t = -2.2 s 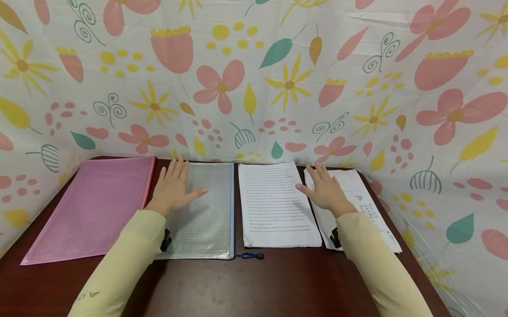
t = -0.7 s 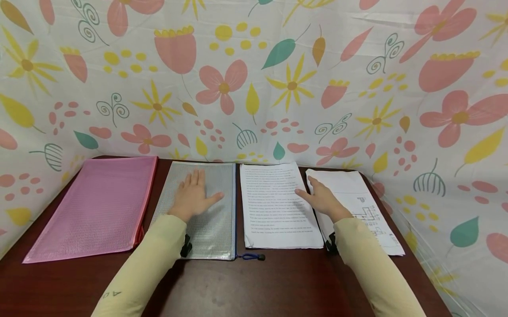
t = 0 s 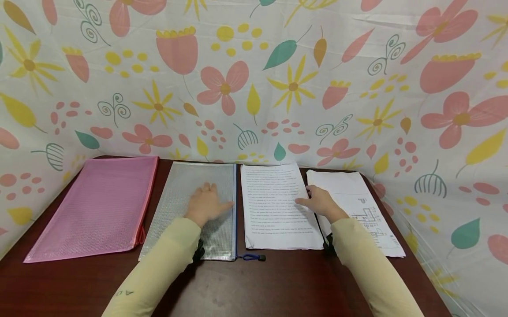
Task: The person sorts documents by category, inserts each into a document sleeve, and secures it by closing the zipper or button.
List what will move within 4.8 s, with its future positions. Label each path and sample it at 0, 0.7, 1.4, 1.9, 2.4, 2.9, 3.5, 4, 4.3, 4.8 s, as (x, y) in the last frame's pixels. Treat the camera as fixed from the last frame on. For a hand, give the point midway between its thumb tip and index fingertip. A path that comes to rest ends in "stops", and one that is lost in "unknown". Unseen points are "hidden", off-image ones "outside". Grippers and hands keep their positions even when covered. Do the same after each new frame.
clear mesh document sleeve with blue zipper: (187, 204) (187, 204) (198, 211) (204, 208) (208, 208) (207, 208) (208, 208) (210, 208) stops
stack of printed text pages: (278, 205) (278, 205) (280, 204) (285, 200) (286, 200) (283, 198) (282, 193) stops
left hand: (231, 192) (240, 207) (238, 208) (242, 203) (245, 204) (247, 206) (247, 206) (246, 204) stops
right hand: (310, 194) (311, 205) (316, 194) (324, 194) (324, 194) (319, 188) (318, 183) stops

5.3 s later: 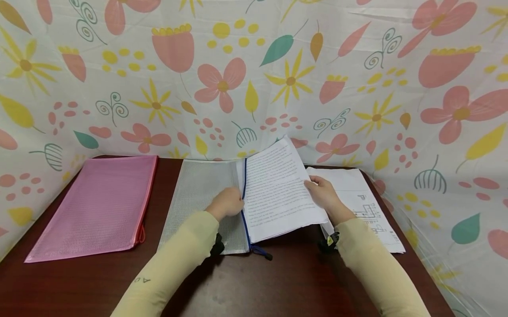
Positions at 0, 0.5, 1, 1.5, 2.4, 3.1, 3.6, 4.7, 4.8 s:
clear mesh document sleeve with blue zipper: (206, 203) (206, 203) (208, 203) (207, 203) (208, 203) (210, 203) (211, 203) (216, 203) (216, 203)
stack of printed text pages: (277, 192) (275, 194) (269, 196) (267, 201) (262, 199) (259, 199) stops
right hand: (314, 180) (313, 184) (307, 188) (307, 192) (302, 193) (298, 194) (294, 195) stops

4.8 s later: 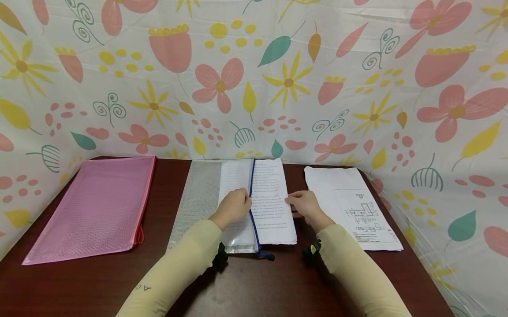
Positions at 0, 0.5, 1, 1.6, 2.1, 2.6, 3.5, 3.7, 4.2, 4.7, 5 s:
clear mesh document sleeve with blue zipper: (215, 203) (218, 203) (219, 203) (220, 202) (222, 201) (222, 201) (224, 200) (224, 200) (225, 203) stops
stack of printed text pages: (255, 202) (251, 190) (245, 186) (238, 186) (230, 192) (227, 194) (226, 195) (227, 195) (228, 199) (228, 203) (228, 203)
left hand: (256, 202) (258, 202) (259, 202) (260, 199) (260, 198) (260, 198) (261, 197) (262, 198) (266, 202) (275, 224) (275, 228)
right hand: (295, 197) (290, 198) (285, 199) (279, 199) (274, 199) (270, 199) (274, 202) (268, 215) (273, 244) (281, 256) (282, 255)

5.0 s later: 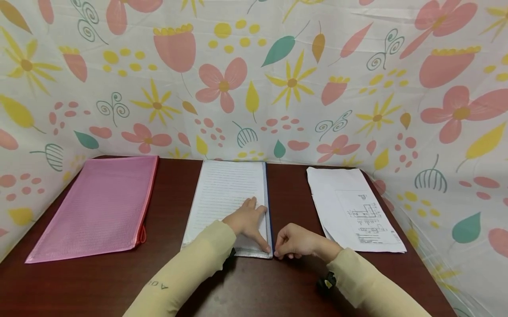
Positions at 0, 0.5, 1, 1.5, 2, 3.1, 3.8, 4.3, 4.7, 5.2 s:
right hand: (284, 256) (284, 253) (283, 246) (282, 237) (281, 231) (280, 221) (279, 215) (279, 212) (279, 208) (278, 204)

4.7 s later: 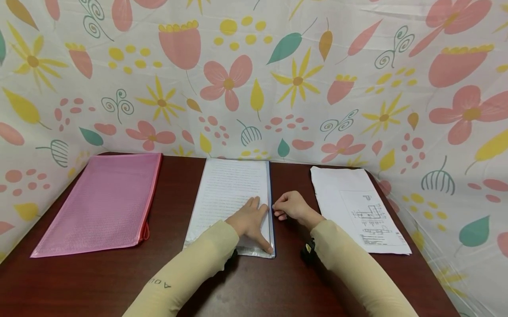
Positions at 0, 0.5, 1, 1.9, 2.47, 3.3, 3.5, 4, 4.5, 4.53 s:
left hand: (278, 229) (278, 228) (278, 229) (279, 229) (284, 235) stops
right hand: (282, 208) (282, 204) (281, 199) (281, 193) (286, 190) (286, 185) (285, 183) (285, 180) (285, 174) (285, 174)

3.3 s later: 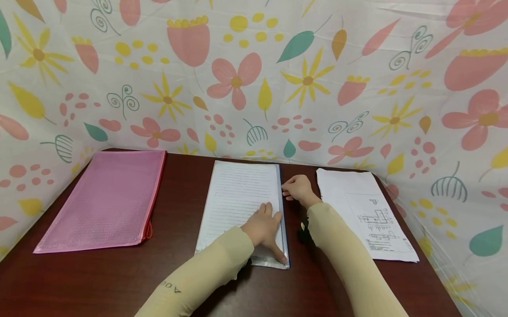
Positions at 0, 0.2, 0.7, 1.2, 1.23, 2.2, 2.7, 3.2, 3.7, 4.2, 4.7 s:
left hand: (290, 239) (290, 239) (290, 239) (290, 239) (290, 239) (290, 239) (289, 239) (290, 238) (289, 227) (255, 214) (244, 217)
right hand: (291, 186) (291, 184) (290, 181) (290, 176) (290, 175) (290, 166) (290, 164) (295, 173) (310, 184) (333, 197) (354, 203)

